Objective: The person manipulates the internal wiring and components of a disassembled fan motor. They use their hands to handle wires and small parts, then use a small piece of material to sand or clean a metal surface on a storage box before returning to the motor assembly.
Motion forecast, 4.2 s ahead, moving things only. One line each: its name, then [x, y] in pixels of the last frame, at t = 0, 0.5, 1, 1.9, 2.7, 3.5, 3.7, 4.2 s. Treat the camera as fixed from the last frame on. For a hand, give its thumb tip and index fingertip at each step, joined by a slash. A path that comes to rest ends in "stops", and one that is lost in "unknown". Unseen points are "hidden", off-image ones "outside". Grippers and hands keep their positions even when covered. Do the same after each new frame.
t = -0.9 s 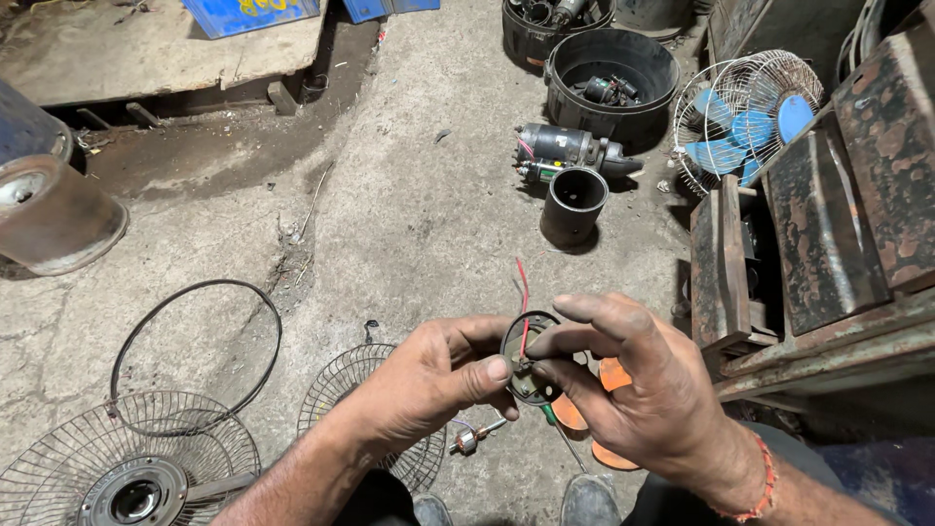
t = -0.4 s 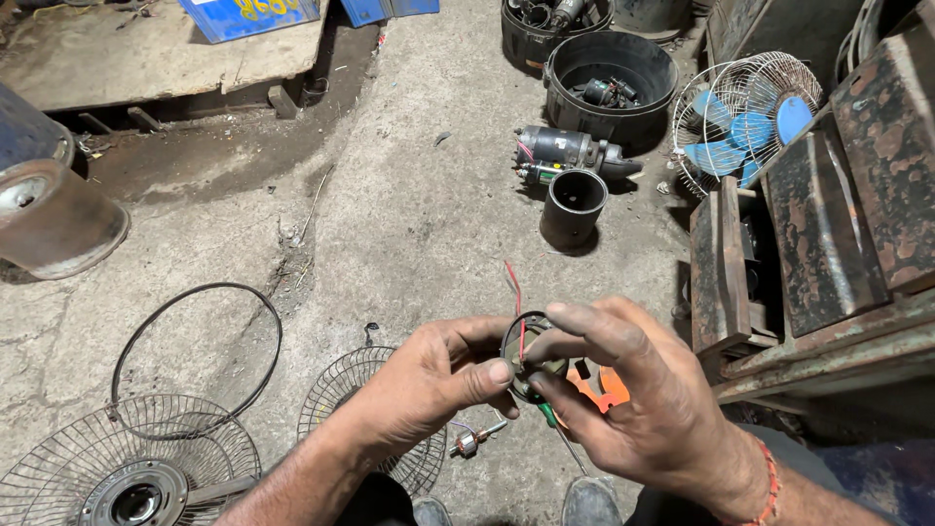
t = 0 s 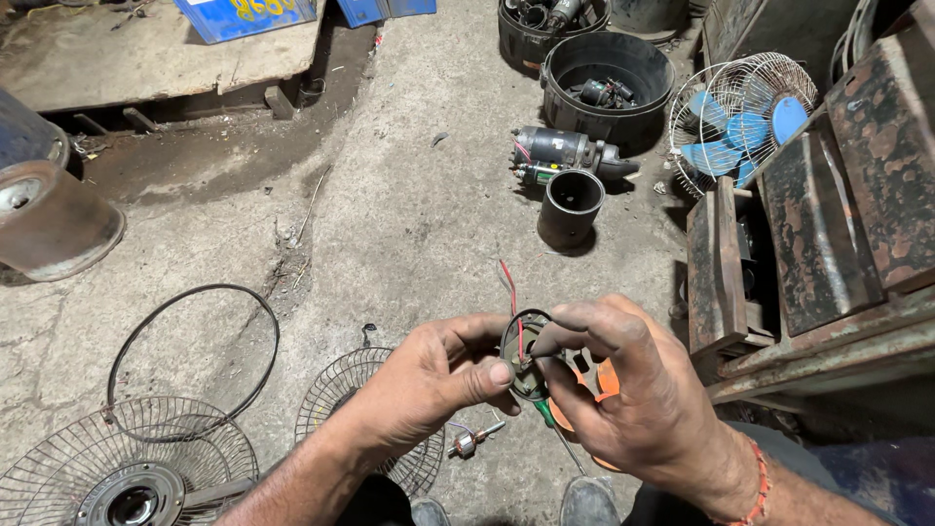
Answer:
round black motor end cap with wires: [527, 355] [522, 350] [522, 348] [373, 303] [329, 318] [354, 314] [364, 311] [382, 307]
left hand: [508, 372]/[532, 340] [511, 370]/[525, 334] [518, 384]/[520, 331] [358, 330]/[364, 292] [332, 353]/[329, 312] [345, 333]/[343, 305] [350, 328]/[346, 300] [367, 329]/[366, 291]
right hand: [542, 370]/[557, 304] [542, 371]/[563, 293] [541, 362]/[564, 303] [560, 475]/[560, 464] [541, 355]/[537, 350] [529, 352]/[526, 346] [532, 352]/[530, 351] [528, 347]/[525, 344]

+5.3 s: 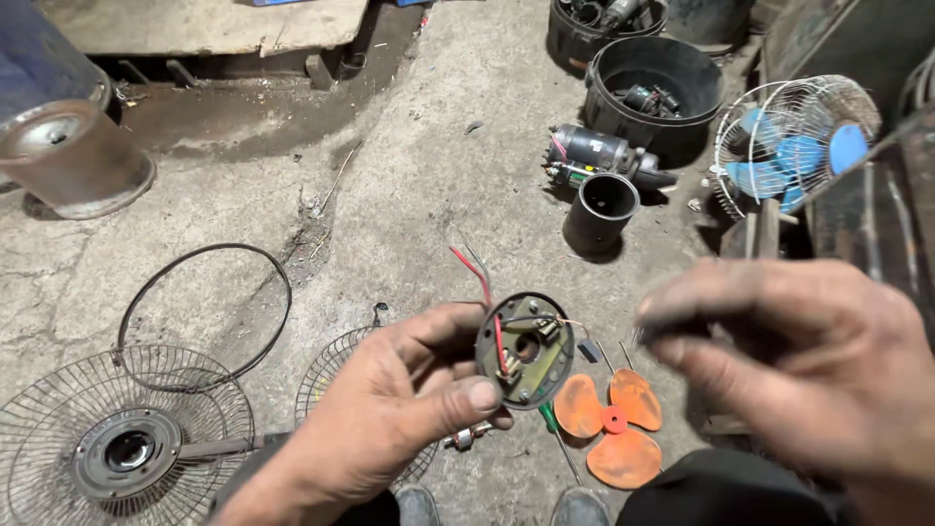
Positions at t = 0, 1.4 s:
round black motor end cap with wires: [524, 351] [535, 407]
left hand: [488, 393]/[510, 329] [506, 472]/[522, 382]
right hand: [660, 340]/[643, 309] [550, 440]/[526, 412]

